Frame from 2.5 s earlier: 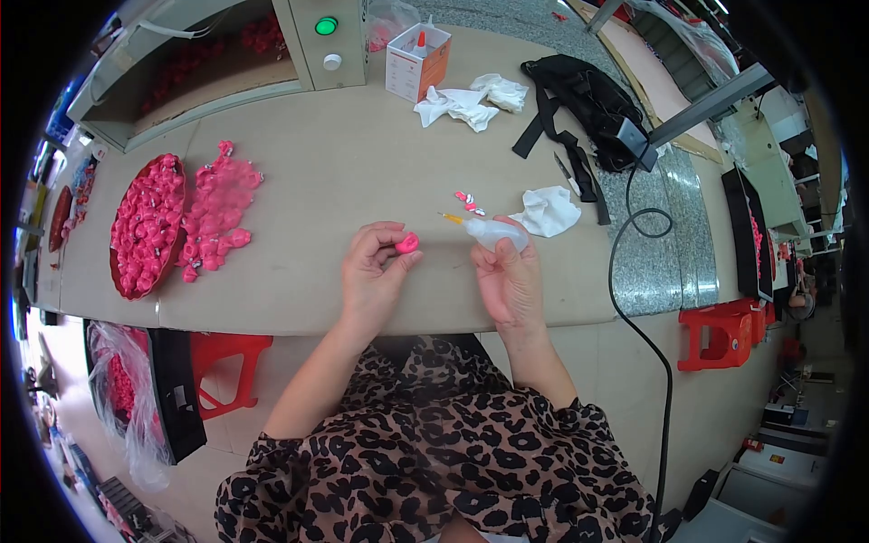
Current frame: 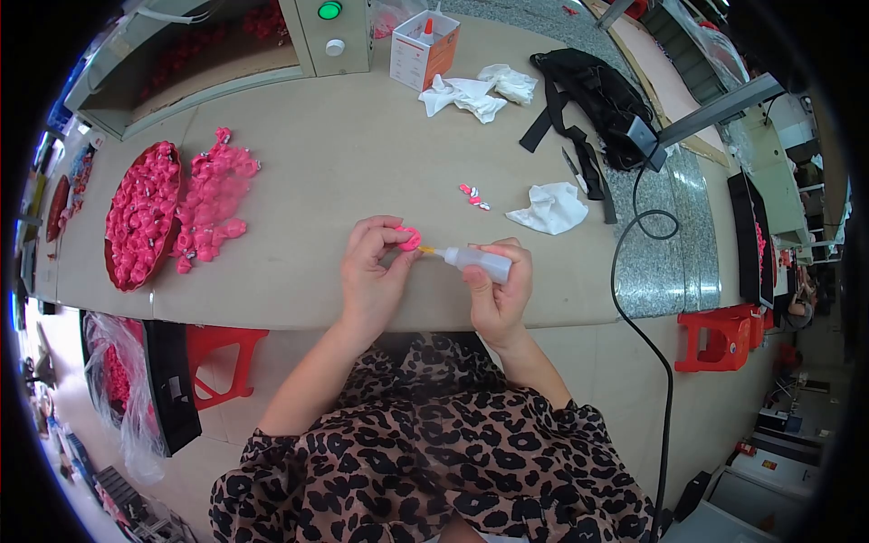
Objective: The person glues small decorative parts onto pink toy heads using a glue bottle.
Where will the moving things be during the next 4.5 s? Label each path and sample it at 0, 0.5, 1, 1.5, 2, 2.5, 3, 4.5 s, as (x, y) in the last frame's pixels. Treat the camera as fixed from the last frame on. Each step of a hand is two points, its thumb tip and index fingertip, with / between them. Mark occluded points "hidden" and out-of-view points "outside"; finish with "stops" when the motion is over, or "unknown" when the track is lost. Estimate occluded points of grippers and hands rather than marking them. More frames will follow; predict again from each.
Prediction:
clear glue bottle with yellow nozzle: (478, 262) (479, 261) (484, 256) (495, 245) (497, 225) (492, 231) (490, 233) (487, 240)
right hand: (469, 270)/(487, 250) (470, 268)/(488, 250) (476, 261)/(492, 246) (496, 245)/(501, 235) (500, 222)/(500, 213) (489, 231)/(499, 219) (484, 235)/(495, 222) (481, 242)/(493, 229)

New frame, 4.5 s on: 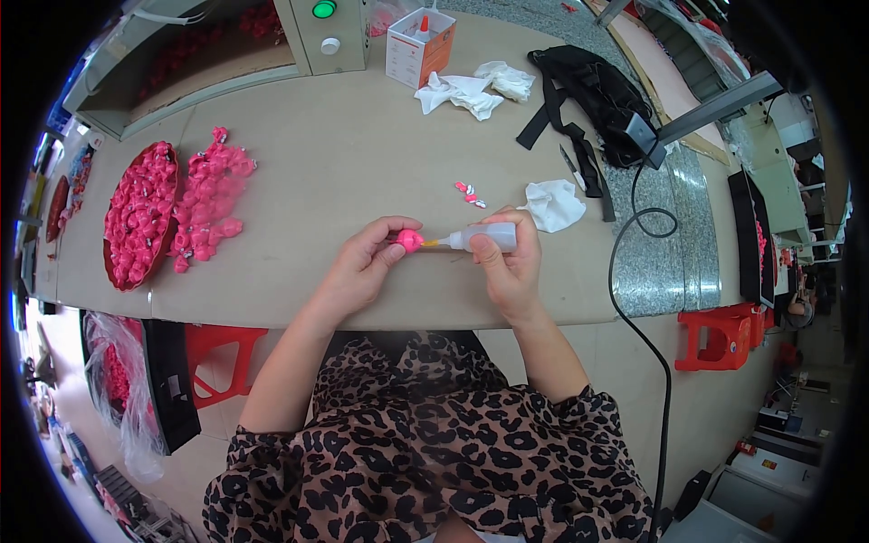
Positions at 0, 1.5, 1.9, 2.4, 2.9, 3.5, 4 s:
clear glue bottle with yellow nozzle: (483, 238) (513, 200) (532, 178) stops
small pink and silver decorative part: (460, 186) (460, 186) (460, 186) (460, 186) (447, 216) (429, 246) (429, 253)
left hand: (406, 248)/(419, 229) (416, 256)/(400, 243) (429, 254)/(412, 240) (427, 255)/(418, 246) (413, 245)/(416, 227) (418, 247)/(423, 235) (422, 252)/(423, 243)
right hand: (477, 240)/(490, 227) (504, 209)/(515, 196) (512, 189)/(535, 172) (491, 198)/(493, 196) (453, 219)/(453, 223) (443, 248)/(437, 253) (440, 250)/(432, 251)

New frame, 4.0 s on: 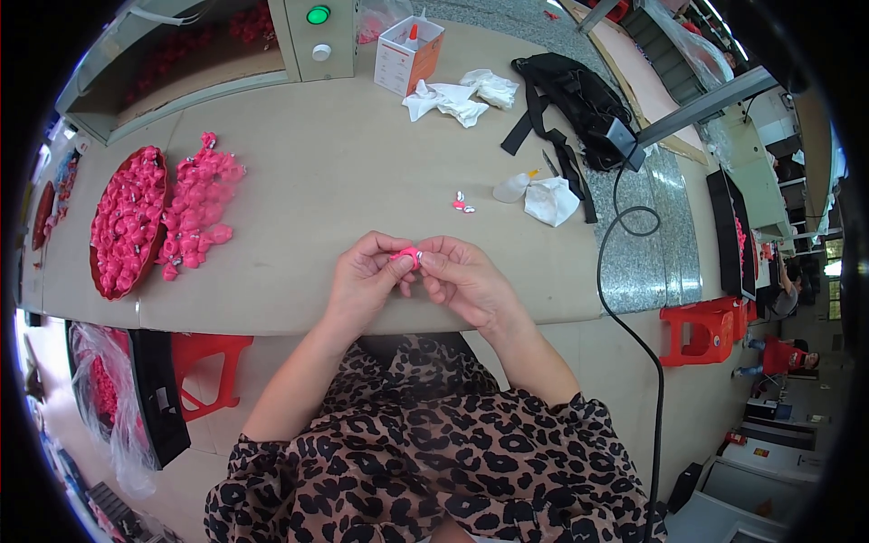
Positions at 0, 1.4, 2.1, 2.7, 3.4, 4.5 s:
pink toy head: (409, 258) (428, 251) (419, 247) hidden hidden (409, 257)
left hand: (411, 257)/(412, 248) (433, 255)/(439, 258) (422, 241)/(434, 253) (422, 248)/(430, 257) (421, 251)/(427, 260) (395, 252)/(417, 246)

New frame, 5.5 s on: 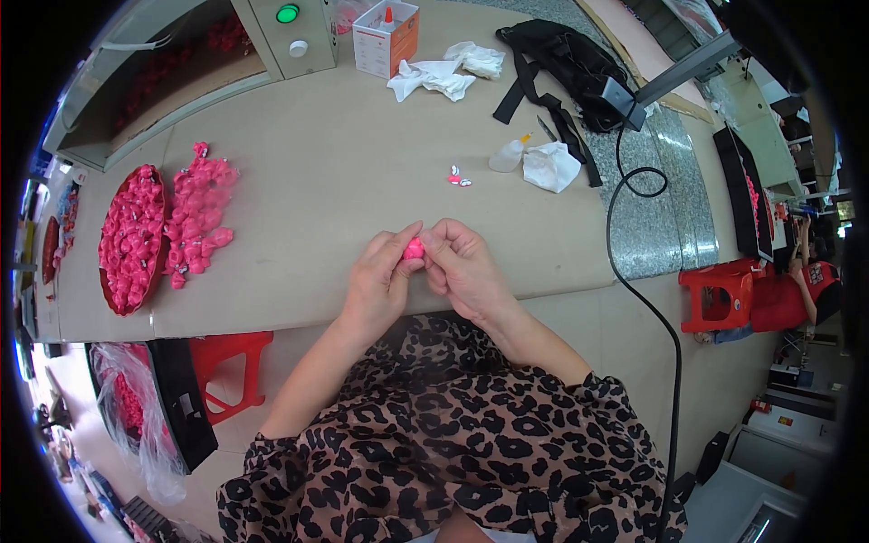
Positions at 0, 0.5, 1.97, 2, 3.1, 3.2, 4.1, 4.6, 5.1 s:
left hand: (414, 261)/(424, 227) (401, 258)/(411, 229) (420, 264)/(427, 239) (419, 265)/(428, 239) (421, 265)/(421, 252) (422, 264)/(421, 249) (425, 264)/(423, 240) (424, 269)/(423, 248) (419, 271)/(417, 251)
right hand: (429, 233)/(432, 252) (413, 236)/(412, 249) (433, 246)/(433, 252) (433, 247)/(433, 253) (445, 249)/(439, 246) (445, 248)/(440, 246) (446, 247)/(443, 248) (441, 252)/(440, 253) (436, 252)/(436, 253)

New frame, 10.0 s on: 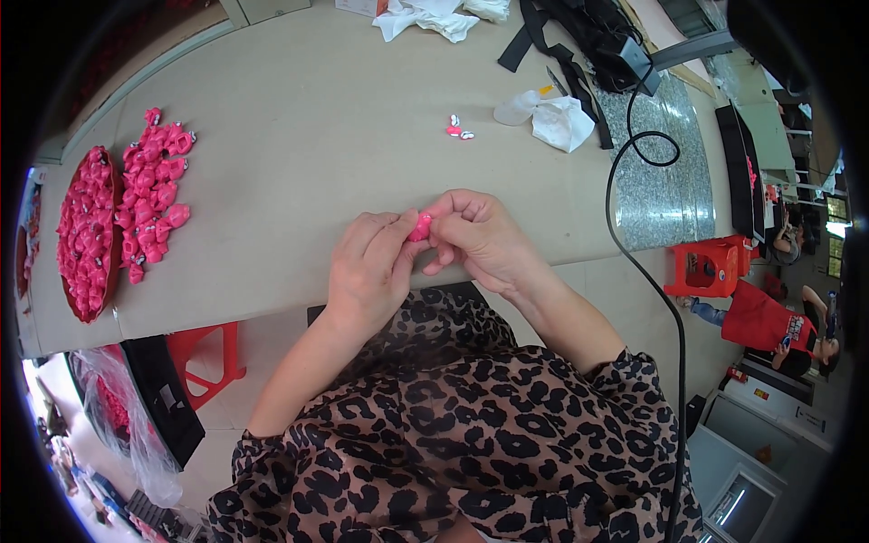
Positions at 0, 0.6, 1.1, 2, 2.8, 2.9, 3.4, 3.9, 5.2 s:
pink toy head: (420, 227) (420, 226) (421, 226) (421, 216) (413, 213) (409, 219) (409, 225) (404, 225) (400, 216)
clear glue bottle with yellow nozzle: (517, 107) (517, 107) (517, 107) (517, 107) (517, 107) (517, 107) (517, 107) (517, 107) (520, 167)
left hand: (413, 244)/(415, 217) (409, 245)/(416, 216) (410, 243)/(414, 216) (409, 230)/(416, 197) (413, 231)/(420, 185) (419, 241)/(423, 191) (428, 249)/(428, 201) (417, 240)/(417, 212) (420, 226)/(408, 203)

